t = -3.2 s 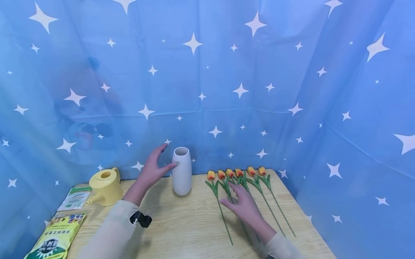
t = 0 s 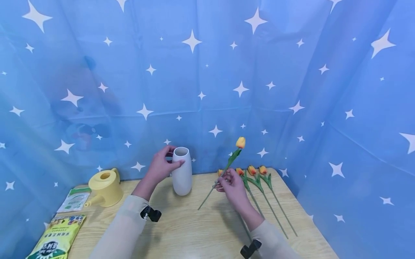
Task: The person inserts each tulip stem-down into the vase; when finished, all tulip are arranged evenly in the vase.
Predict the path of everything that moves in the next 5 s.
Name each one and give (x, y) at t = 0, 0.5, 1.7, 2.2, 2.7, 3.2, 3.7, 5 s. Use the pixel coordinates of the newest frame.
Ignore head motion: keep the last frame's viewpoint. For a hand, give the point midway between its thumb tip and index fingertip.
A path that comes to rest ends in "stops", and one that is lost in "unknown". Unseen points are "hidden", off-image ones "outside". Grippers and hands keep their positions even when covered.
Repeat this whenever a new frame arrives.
yellow-orange tulip: (225, 171) (228, 157) (213, 124) (198, 130) (188, 136) (182, 138) (180, 155) (179, 153)
right hand: (225, 177) (226, 162) (211, 127) (197, 135) (189, 140) (186, 142) (187, 142) (225, 170)

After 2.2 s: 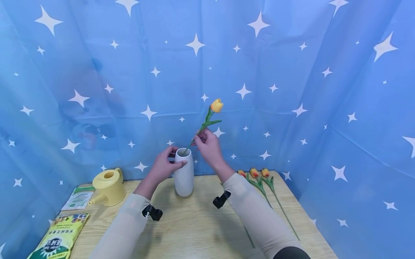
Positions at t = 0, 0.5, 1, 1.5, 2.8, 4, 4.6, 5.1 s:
yellow-orange tulip: (200, 132) (190, 137) (185, 139) (182, 155) stops
yellow-orange tulip: (229, 190) (229, 190) (229, 190) (229, 190) (229, 190) (231, 199) (230, 197) (228, 188)
right hand: (200, 136) (192, 141) (188, 143) (189, 143) (227, 172) (238, 199) (238, 199) (235, 191)

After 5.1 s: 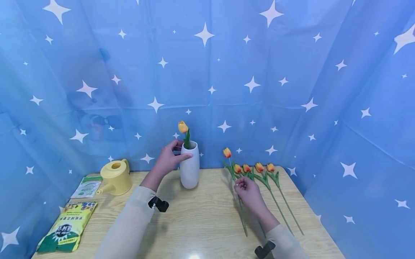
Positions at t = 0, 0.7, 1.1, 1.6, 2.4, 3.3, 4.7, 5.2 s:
yellow-orange tulip: (235, 183) (235, 177) (239, 166) (250, 149) (224, 126) (201, 129) (192, 143) (190, 144)
right hand: (241, 186) (239, 178) (238, 169) (250, 148) (225, 127) (203, 133) (197, 140) (197, 138)

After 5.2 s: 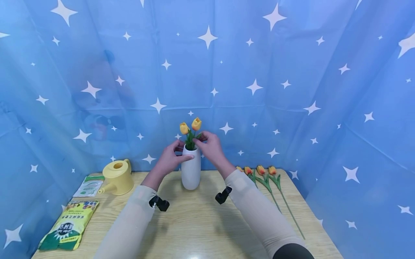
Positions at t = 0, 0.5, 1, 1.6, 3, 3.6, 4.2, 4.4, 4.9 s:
yellow-orange tulip: (246, 189) (246, 189) (246, 189) (246, 189) (246, 189) (247, 192) (246, 192) (246, 189) (243, 180)
right hand: (199, 139) (199, 142) (202, 143) (221, 150) (252, 187) (251, 190) (252, 190) (250, 187) (247, 179)

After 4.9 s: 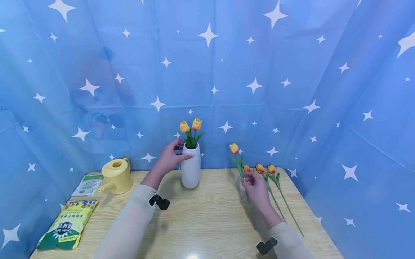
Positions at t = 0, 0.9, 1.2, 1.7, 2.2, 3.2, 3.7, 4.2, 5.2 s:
yellow-orange tulip: (243, 178) (242, 165) (242, 157) (242, 142) (243, 131) (218, 123) (206, 130) (200, 137) (196, 144)
right hand: (247, 178) (244, 166) (244, 158) (244, 143) (246, 131) (221, 122) (210, 131) (205, 139) (202, 139)

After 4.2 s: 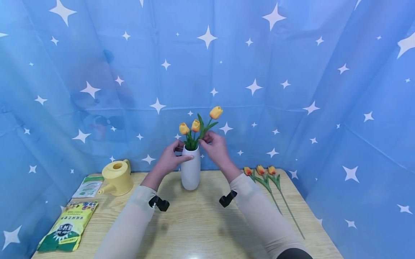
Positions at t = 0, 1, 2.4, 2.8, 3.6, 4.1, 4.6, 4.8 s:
yellow-orange tulip: (200, 138) (195, 145) stops
yellow-orange tulip: (255, 181) (255, 181) (255, 181) (255, 181) (255, 181) (255, 181) (258, 192) (258, 190)
right hand: (204, 140) (201, 140) (216, 152) (239, 167) (264, 185) stops

